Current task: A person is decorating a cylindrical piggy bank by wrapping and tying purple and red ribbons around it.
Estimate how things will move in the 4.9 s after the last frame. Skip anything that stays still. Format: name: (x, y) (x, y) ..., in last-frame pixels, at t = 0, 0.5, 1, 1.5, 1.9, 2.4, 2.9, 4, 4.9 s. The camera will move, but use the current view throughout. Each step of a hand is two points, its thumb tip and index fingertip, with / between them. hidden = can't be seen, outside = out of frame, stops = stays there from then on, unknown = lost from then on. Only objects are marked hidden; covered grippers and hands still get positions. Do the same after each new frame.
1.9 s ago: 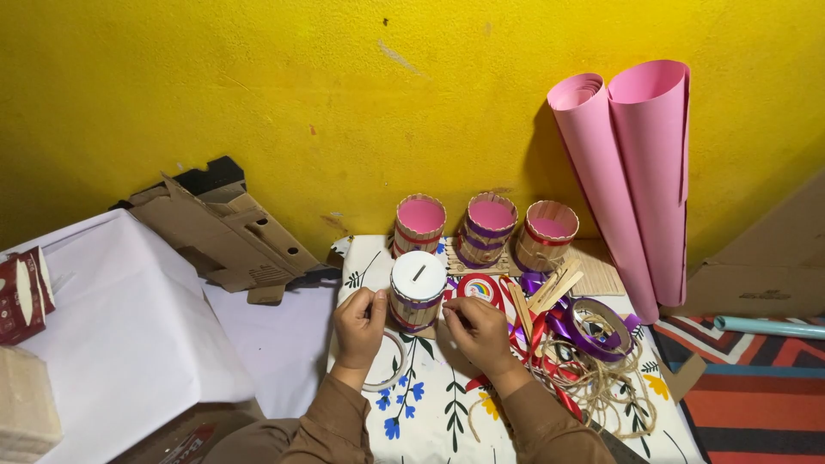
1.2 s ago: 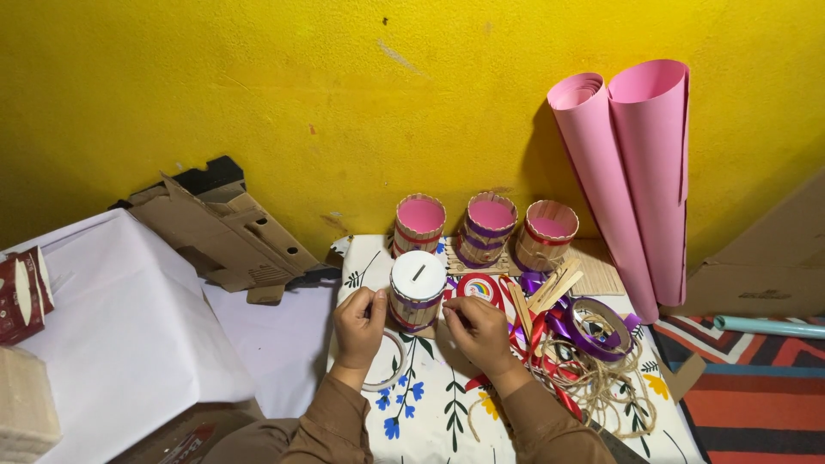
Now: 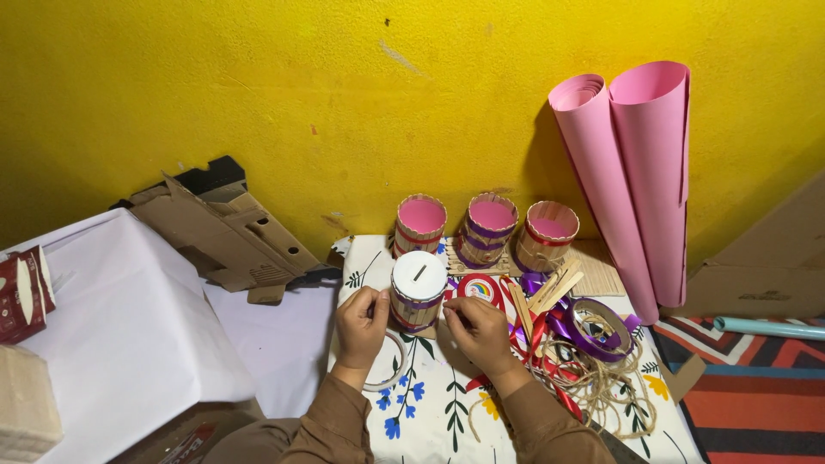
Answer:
left hand: (383, 292)/(382, 312) (386, 309)/(388, 278) (391, 314)/(392, 275) (409, 317)/(395, 274) (422, 315)/(394, 274) (426, 328)/(392, 270) (427, 330)/(391, 262) (429, 315)/(389, 265) (430, 310)/(389, 264)

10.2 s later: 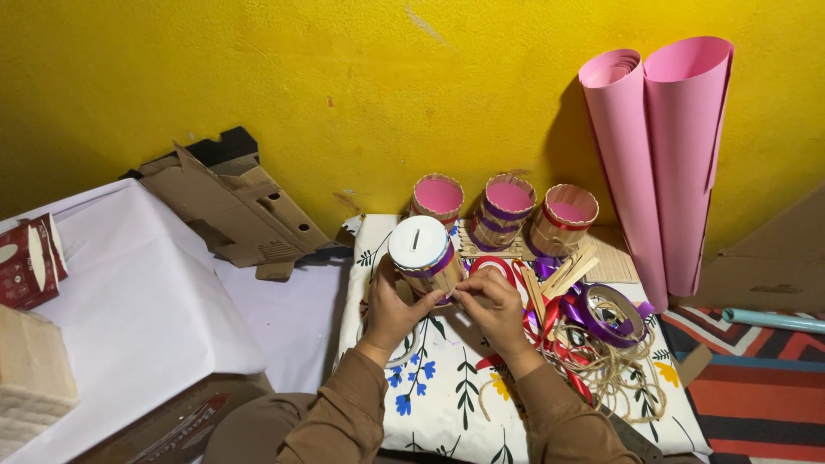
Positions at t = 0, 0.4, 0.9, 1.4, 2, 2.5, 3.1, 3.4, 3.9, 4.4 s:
right hand: (453, 291)/(457, 287) (450, 295)/(454, 292) (451, 293)/(454, 289) (449, 302)/(452, 300) (457, 293)/(458, 294) (460, 294)/(461, 300) (458, 292)/(458, 290) (459, 289)/(458, 293) (456, 295)/(459, 300) (457, 301)/(460, 307)

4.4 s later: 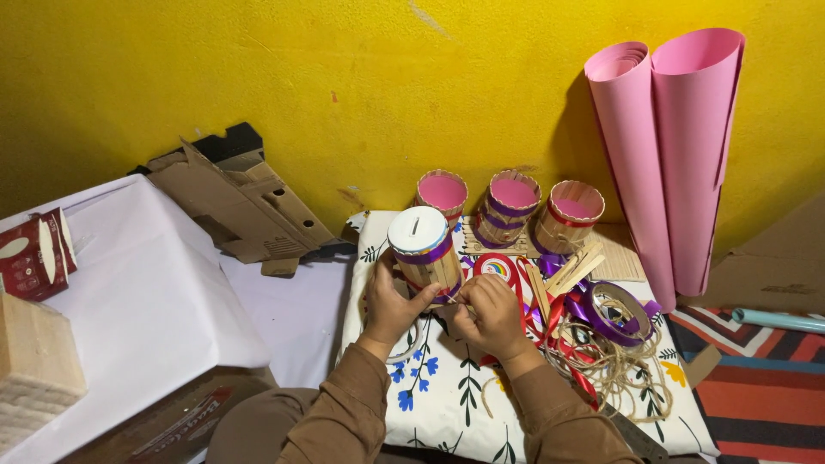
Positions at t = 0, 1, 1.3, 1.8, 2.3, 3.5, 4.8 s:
cylindrical piggy bank with white slotted lid: (425, 253) (443, 269) (447, 271) (452, 278) (455, 271) stops
short piece of jute twine: (483, 396) (483, 396) (483, 396) hidden hidden (466, 352) (469, 335)
left hand: (437, 288)/(394, 246) (449, 302)/(418, 251) (448, 307)/(422, 256) (429, 289)/(419, 247) (460, 301)/(436, 250) (466, 361)/(468, 356) (470, 344)/(468, 330)
right hand: (460, 300)/(463, 305) (582, 319)/(583, 311) (572, 333)/(573, 323) (482, 386)/(483, 381) (479, 383)/(483, 379) (471, 352)/(468, 343) (467, 335)/(472, 314)

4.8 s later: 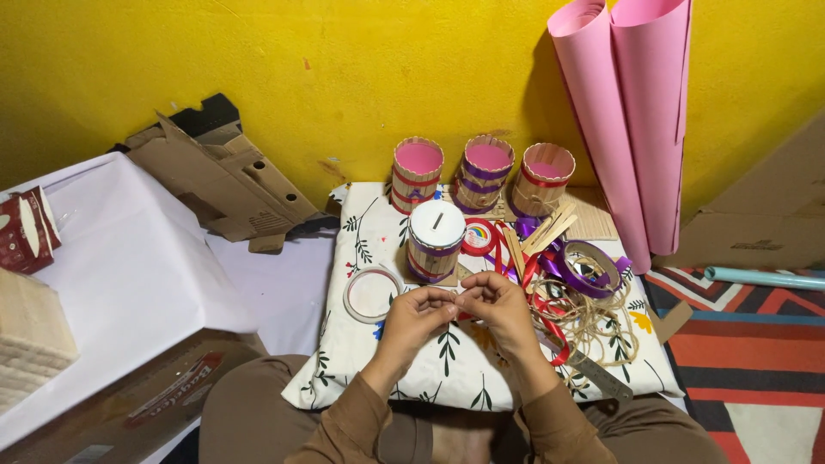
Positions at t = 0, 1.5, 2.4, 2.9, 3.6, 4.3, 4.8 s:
short piece of jute twine: (458, 299) (454, 294) (462, 262) (462, 269) (455, 280) stops
left hand: (459, 309)/(458, 296) (454, 300)/(431, 281) (455, 274)/(414, 223) (450, 248)/(423, 245) (453, 249)/(416, 240) stops
right hand: (457, 301)/(461, 281) (457, 304)/(466, 283) (461, 266)/(485, 240) (462, 272)/(488, 251) (454, 289)/(484, 270) stops

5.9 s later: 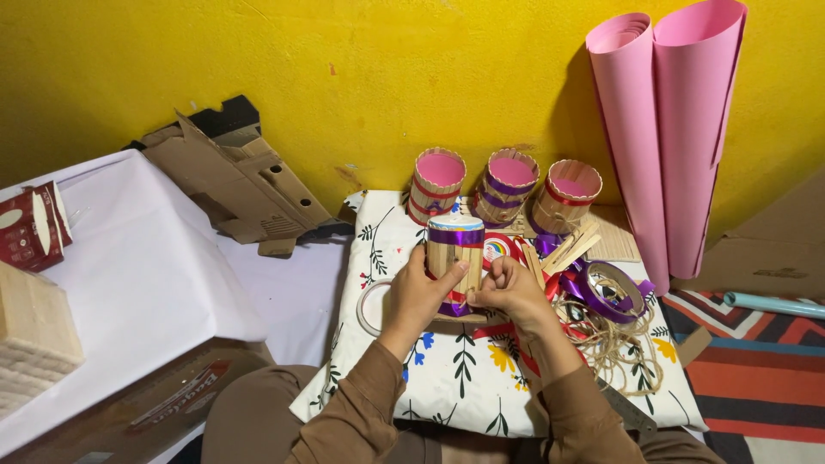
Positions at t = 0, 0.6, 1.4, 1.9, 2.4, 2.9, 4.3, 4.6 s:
left hand: (472, 265)/(436, 252) (465, 256)/(434, 245) (465, 255)/(434, 246) (461, 254)/(437, 248) (459, 255)/(437, 249) (458, 258)/(443, 250) (457, 258)/(437, 251) (463, 262)/(440, 251)
right hand: (468, 299)/(493, 274) (468, 298)/(491, 275) (463, 299)/(478, 280) (462, 305)/(475, 285) (459, 301)/(468, 295) (469, 296)/(475, 300) (462, 300)/(475, 290) (464, 301)/(473, 290)

